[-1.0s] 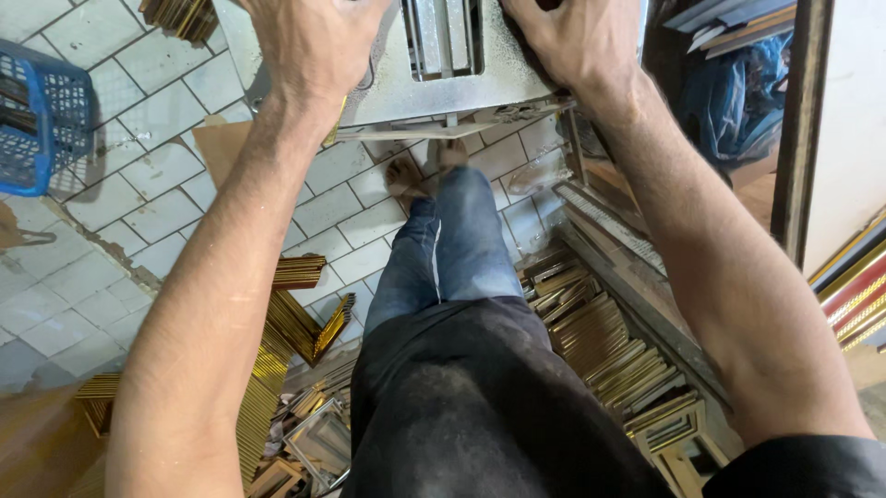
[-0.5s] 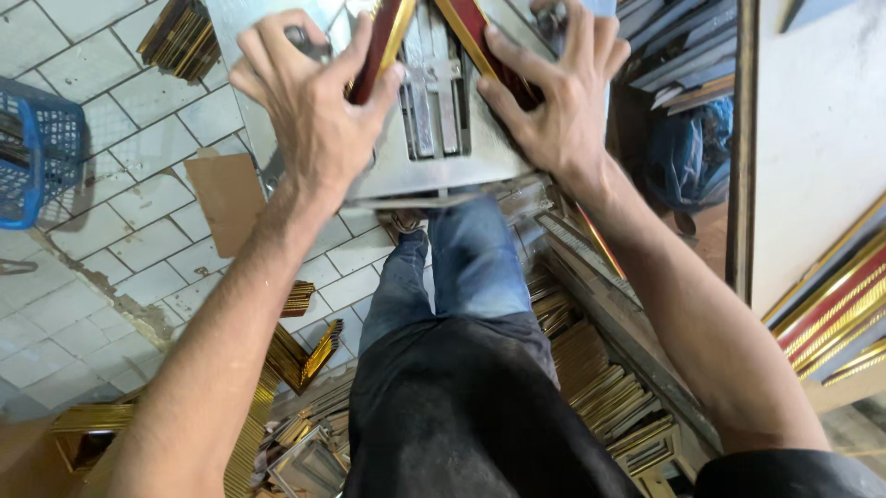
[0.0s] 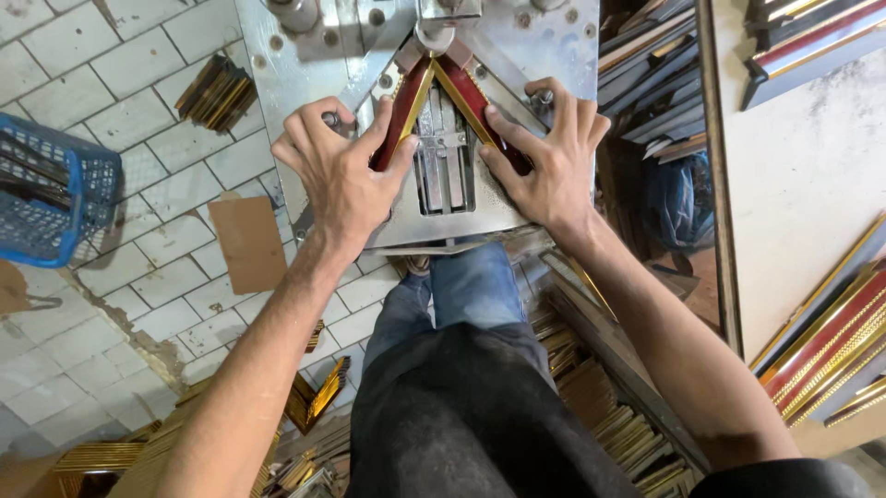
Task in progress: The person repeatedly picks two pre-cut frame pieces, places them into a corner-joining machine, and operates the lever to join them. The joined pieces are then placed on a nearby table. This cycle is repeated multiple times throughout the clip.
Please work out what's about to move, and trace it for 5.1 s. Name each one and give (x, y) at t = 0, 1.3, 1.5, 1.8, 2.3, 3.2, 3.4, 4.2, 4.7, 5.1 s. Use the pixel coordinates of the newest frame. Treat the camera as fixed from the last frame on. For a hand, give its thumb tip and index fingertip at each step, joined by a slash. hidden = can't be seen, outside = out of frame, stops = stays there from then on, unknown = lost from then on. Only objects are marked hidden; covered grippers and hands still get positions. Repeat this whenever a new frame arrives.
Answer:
short red and gold frame piece: (404, 111) hidden hidden hidden hidden (372, 342) (379, 341) (401, 349) stops
long red and gold frame piece: (487, 125) hidden hidden (405, 249) (333, 225) (359, 135) (364, 123) (382, 116) (383, 119) (387, 111)
short red and gold frame piece: hidden outside outside outside outside (507, 144) (483, 93) (488, 109) stops
right hand: (482, 154)/(492, 116) (625, 341)/(644, 329) (815, 346)/(852, 344) (770, 328)/(780, 326) (781, 288)/(840, 252) (527, 181)/(530, 148) (507, 135)/(508, 106) (488, 135)/(494, 97) (490, 139)/(495, 100) (481, 133)/(489, 98)

